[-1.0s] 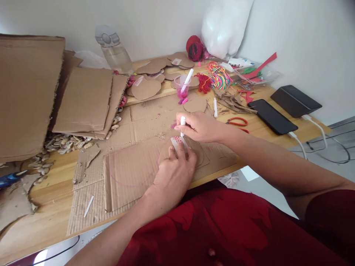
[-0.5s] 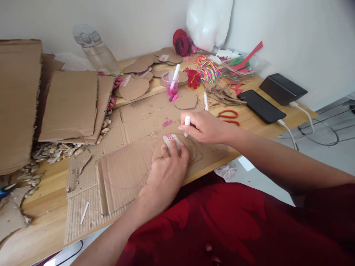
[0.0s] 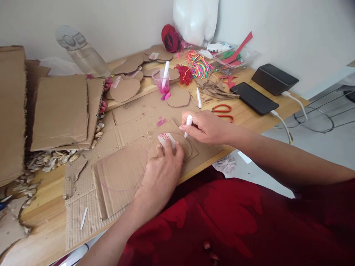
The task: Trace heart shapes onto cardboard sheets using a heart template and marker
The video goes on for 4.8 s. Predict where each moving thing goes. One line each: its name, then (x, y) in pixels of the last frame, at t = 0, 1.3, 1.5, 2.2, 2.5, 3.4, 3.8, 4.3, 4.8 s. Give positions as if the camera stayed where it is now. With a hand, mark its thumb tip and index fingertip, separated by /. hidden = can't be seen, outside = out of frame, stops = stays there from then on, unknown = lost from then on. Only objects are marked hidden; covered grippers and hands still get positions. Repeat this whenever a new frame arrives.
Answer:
white marker: (188, 126) (195, 130) (194, 128) (189, 124) (199, 131) (199, 131) (192, 125) (163, 120) (176, 121)
right hand: (181, 128)/(188, 129) (187, 131)/(195, 134) (187, 129)/(194, 131) (183, 124)/(191, 126) (190, 130)/(199, 132) (192, 131)/(202, 134) (185, 126)/(193, 128) (157, 121)/(164, 123) (170, 120)/(178, 122)

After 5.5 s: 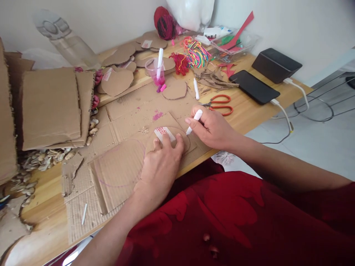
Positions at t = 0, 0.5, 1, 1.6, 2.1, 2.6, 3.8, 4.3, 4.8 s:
white marker: (195, 122) (198, 123) (199, 133) (200, 137) (197, 136) (197, 131) (183, 131) (184, 132) (162, 172)
left hand: (171, 151)/(179, 136) (171, 151)/(179, 136) (171, 150)/(178, 136) (172, 150)/(178, 136) (171, 150)/(178, 135) (171, 150)/(178, 136) (168, 144)/(171, 145) (178, 147)/(178, 136) (175, 147)/(177, 139)
right hand: (187, 120)/(198, 125) (189, 120)/(199, 127) (191, 133)/(201, 136) (189, 138)/(200, 140) (188, 138)/(198, 141) (188, 132)/(197, 135) (181, 146)/(180, 137) (180, 145)/(181, 137) (159, 175)/(151, 177)

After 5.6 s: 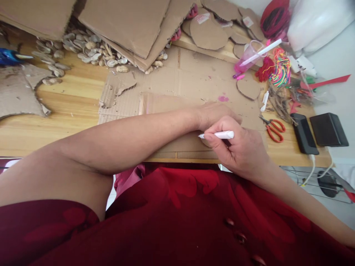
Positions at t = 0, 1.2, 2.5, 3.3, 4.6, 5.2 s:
white marker: (217, 135) (220, 142) (230, 153) (237, 158) (239, 155) (240, 154)
left hand: (227, 130)/(229, 133) (225, 133)/(229, 133) (226, 135)/(230, 132) (227, 139)/(229, 131) (228, 139)/(228, 131) (231, 135)/(230, 131)
right hand: (206, 135)/(209, 139) (209, 140)/(215, 146) (220, 153)/(222, 155) (226, 160)/(229, 163) (229, 152)/(229, 157) (228, 153)/(231, 156)

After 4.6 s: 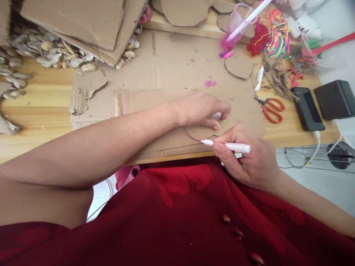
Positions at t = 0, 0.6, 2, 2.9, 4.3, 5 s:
white marker: (226, 146) (227, 145) (240, 141) (236, 147) (249, 146) (250, 146)
right hand: (214, 145)/(216, 149) (214, 146)/(218, 148) (226, 141)/(227, 145) (225, 145)/(224, 147) (237, 145)/(238, 148) (238, 143)/(239, 146)

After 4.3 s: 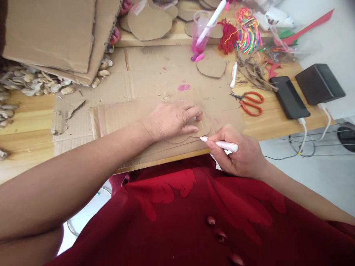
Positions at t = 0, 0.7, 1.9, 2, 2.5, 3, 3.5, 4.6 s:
white marker: (220, 143) (220, 143) (233, 138) (234, 135) (236, 133) (222, 143) (220, 145) (249, 121)
cardboard heart template with a tape label: (185, 123) (182, 125) (179, 123) (178, 123) (178, 123) (180, 123) (181, 122) (177, 121)
left hand: (195, 127)/(196, 119) (200, 130)/(194, 119) (199, 131)/(195, 120) (198, 131)/(196, 119) (199, 130)/(197, 119) (200, 130)/(198, 119) (199, 130)/(197, 119) (195, 134)/(193, 105)
right hand: (208, 144)/(210, 146) (208, 142)/(211, 144) (222, 136)/(224, 139) (223, 134)/(225, 137) (226, 132)/(227, 136) (211, 143)/(213, 146) (210, 145)/(212, 148) (240, 126)/(235, 120)

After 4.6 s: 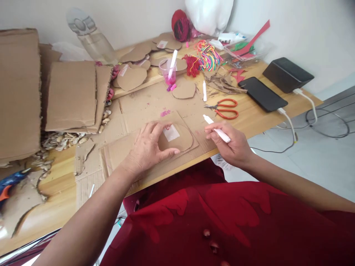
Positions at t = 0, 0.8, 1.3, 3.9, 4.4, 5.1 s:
white marker: (217, 129) (212, 123) (197, 118) hidden hidden (193, 133)
cardboard heart template with a tape label: (169, 140) (109, 167) (104, 187) (129, 169) stops
plain creased cardboard sheet: (72, 95) (72, 95) (72, 95) (72, 95) (74, 94) (52, 96)
left hand: (179, 150)/(172, 127) (119, 178)/(83, 150) (110, 198)/(68, 179) outside (83, 109)/(42, 100) (56, 124)/(58, 123)
right hand: (211, 135)/(206, 130) (205, 139)/(203, 126) (185, 129)/(188, 118) unknown

